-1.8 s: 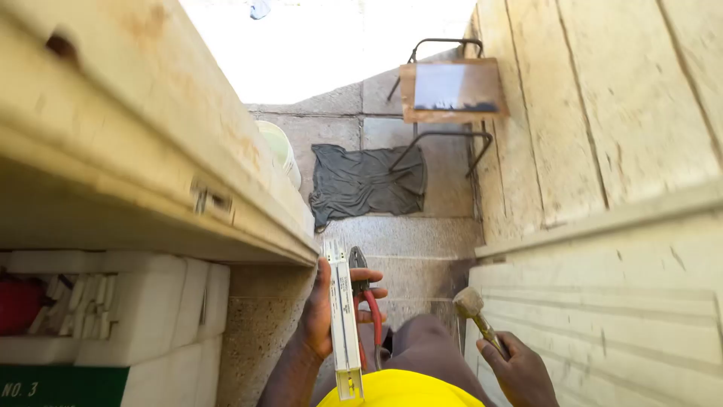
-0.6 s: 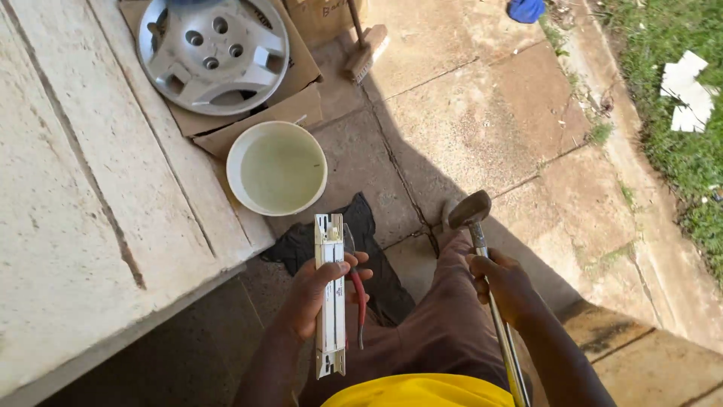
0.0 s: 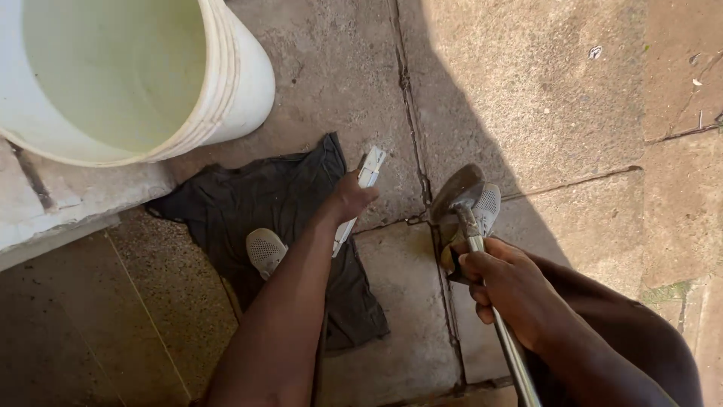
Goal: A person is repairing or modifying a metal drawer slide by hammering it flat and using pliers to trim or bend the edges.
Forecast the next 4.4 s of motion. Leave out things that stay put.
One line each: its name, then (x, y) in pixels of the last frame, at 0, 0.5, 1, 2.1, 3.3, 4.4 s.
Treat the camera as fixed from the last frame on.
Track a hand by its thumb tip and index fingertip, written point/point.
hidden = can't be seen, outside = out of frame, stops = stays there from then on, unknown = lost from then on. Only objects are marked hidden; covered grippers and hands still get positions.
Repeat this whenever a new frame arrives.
white metal drawer slide: (357, 198) (355, 210) (355, 210) (358, 152) (352, 144) (353, 155)
metal-handled hammer: (477, 246) (492, 251) hidden (451, 141) (453, 141) (412, 154)
left hand: (375, 194)/(368, 194) (369, 213)/(362, 214) (368, 217)/(357, 201) (365, 152)/(363, 137) (358, 143)/(357, 126) (363, 159)/(368, 140)
right hand: (464, 265)/(460, 261) (484, 279)/(471, 278) unknown

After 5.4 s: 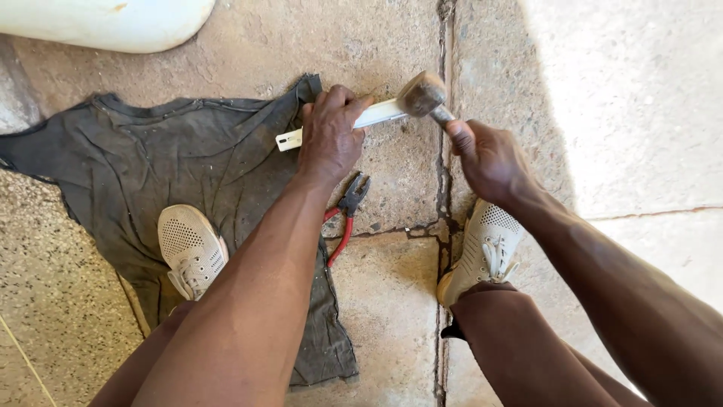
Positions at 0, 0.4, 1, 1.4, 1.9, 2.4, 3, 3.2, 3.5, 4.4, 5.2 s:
white metal drawer slide: (348, 121) (347, 122) (355, 122) (355, 121) (353, 115) (350, 101) (353, 115) (352, 114) (348, 112) (350, 113) (348, 98)
metal-handled hammer: (441, 115) (442, 120) (446, 130) (473, 114) (530, 142) (520, 145) (516, 144) (513, 144) (493, 127) (506, 69) (505, 153)
left hand: (360, 128)/(371, 103) (358, 129)/(373, 100) (359, 131)/(372, 100) (359, 133)/(372, 102) (358, 121)/(364, 94) (355, 122)/(355, 79) (353, 124)/(358, 103) (371, 122)/(363, 100) (367, 126)/(359, 99) (366, 126)/(361, 98) (354, 98)/(355, 78)
right hand: (457, 125)/(453, 155) (454, 131)/(454, 162) (441, 147)/(449, 171) (442, 138)/(454, 166) (512, 157)/(497, 192) (503, 161)/(491, 191) (502, 160)/(489, 191) (501, 159)/(490, 190) (487, 149)/(481, 181) (473, 107)/(460, 140) (498, 171)/(498, 197)

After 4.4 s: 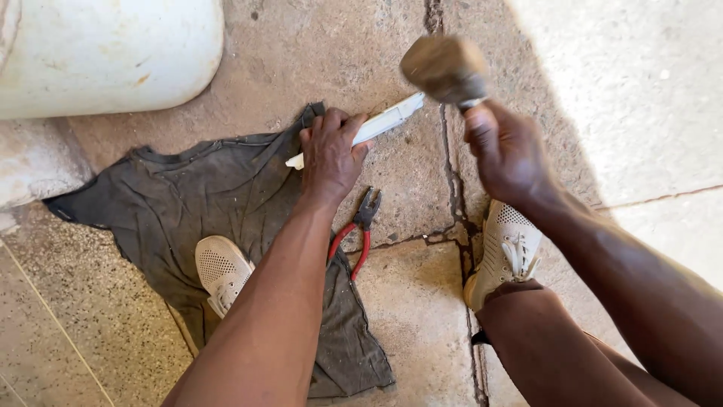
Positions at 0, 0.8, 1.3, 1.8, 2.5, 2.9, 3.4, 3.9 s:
white metal drawer slide: (357, 132) (354, 119) (354, 116) (352, 119) (352, 127) (361, 137) (350, 188) (316, 186)
red-handled pliers: (359, 226) (359, 226) (359, 226) (359, 226) (359, 226) (359, 226) (370, 251) (467, 205)
metal-handled hammer: (465, 99) (502, 158) (505, 155) (503, 162) (512, 198) hidden hidden hidden
left hand: (373, 142)/(366, 117) (359, 118)/(358, 98) (360, 131)/(358, 97) (359, 125)/(355, 98) (367, 143)/(355, 105) (361, 157)/(357, 124) (360, 192)/(340, 160) (347, 197)/(305, 173)
right hand: (471, 114)/(464, 147) (511, 170)/(516, 195) (507, 167)/(509, 198) (514, 164)/(518, 189) (494, 205)/(509, 189) (382, 257)/(409, 255) (385, 240)/(398, 231) (474, 239)/(493, 226)

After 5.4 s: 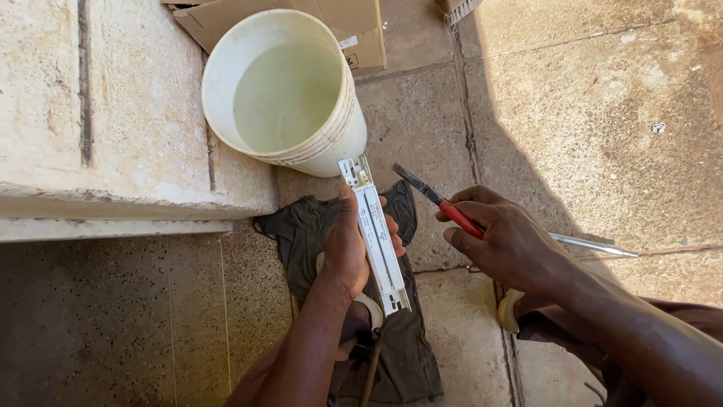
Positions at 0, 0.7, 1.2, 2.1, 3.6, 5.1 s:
white metal drawer slide: (374, 234) (369, 242) (369, 237) (369, 233) (361, 221) (366, 251)
red-handled pliers: (443, 205) (438, 214) (438, 214) (439, 215) (428, 218) (442, 245)
left hand: (342, 195)/(388, 202) (329, 195)/(375, 205) (335, 196)/(384, 207) (389, 230)/(371, 211) (380, 233)/(368, 222) (396, 242)/(386, 241)
right hand: (444, 230)/(438, 220) (440, 234)/(436, 228) (440, 236)/(436, 227) (444, 235)/(442, 227) (458, 259)/(446, 219) (448, 266)/(442, 243)

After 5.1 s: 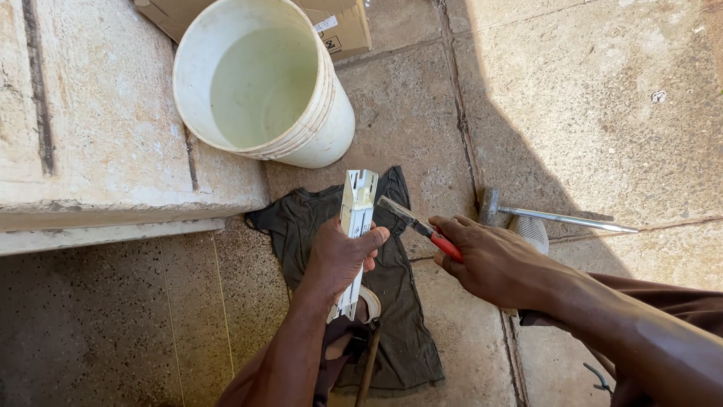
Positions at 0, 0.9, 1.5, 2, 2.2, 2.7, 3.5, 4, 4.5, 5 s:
white metal drawer slide: (352, 243) (353, 237) (352, 232) (352, 244) (360, 241) (364, 241) (363, 249) (369, 262) (368, 255) (330, 230)
red-handled pliers: (429, 234) (428, 228) (435, 217) (442, 212) (442, 202) (443, 194) (434, 204) (429, 215) (427, 215) (414, 235)
left hand: (383, 233)/(374, 232) (374, 232)/(358, 220) (379, 232)/(355, 202) (382, 233)/(352, 217) (383, 236)/(360, 216) (386, 238)/(362, 215) (381, 237)/(365, 217) (375, 225)/(381, 234) (342, 207)/(375, 231) (322, 186)/(331, 191)
right hand: (436, 256)/(430, 232) (430, 244)/(435, 225) (435, 238)/(432, 210) (441, 239)/(440, 218) (440, 227)/(442, 211) (441, 224)/(441, 204) (435, 234)/(434, 219) (435, 245)/(431, 224) (434, 244)/(430, 225) (426, 265)/(420, 244)

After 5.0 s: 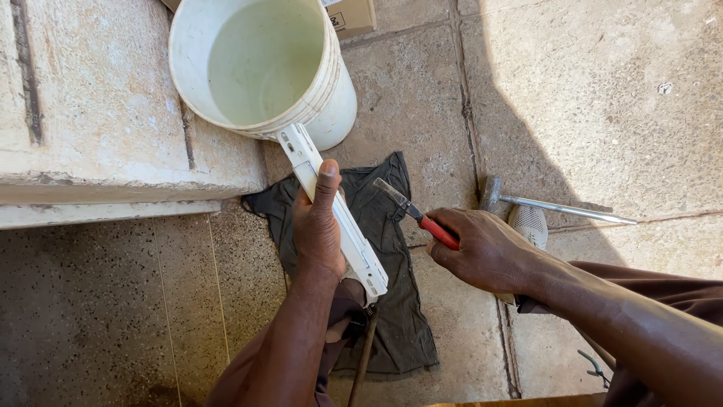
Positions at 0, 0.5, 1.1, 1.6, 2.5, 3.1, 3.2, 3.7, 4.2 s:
white metal drawer slide: (333, 211) (302, 202) (275, 192) (267, 198) (256, 203) (259, 209) (257, 209) (280, 206) (345, 201)
red-handled pliers: (420, 218) (413, 244) (473, 306) (397, 270) (496, 328) (458, 307) (526, 361) (448, 305) (429, 227)
left hand: (327, 165)/(335, 171) (264, 159)/(304, 175) (222, 151)/(270, 167) (208, 155)/(269, 172) (210, 151)/(271, 173) (207, 158)/(270, 180) (215, 164)/(273, 187) (236, 155)/(285, 182) (308, 153)/(340, 172)
right hand: (432, 249)/(426, 227) (422, 273)/(418, 242) (420, 304)/(419, 296) (409, 295)/(433, 313) (424, 328)/(438, 332) (422, 313)/(443, 328) (425, 336)/(440, 342) (423, 321)/(445, 332) (401, 280)/(424, 262)

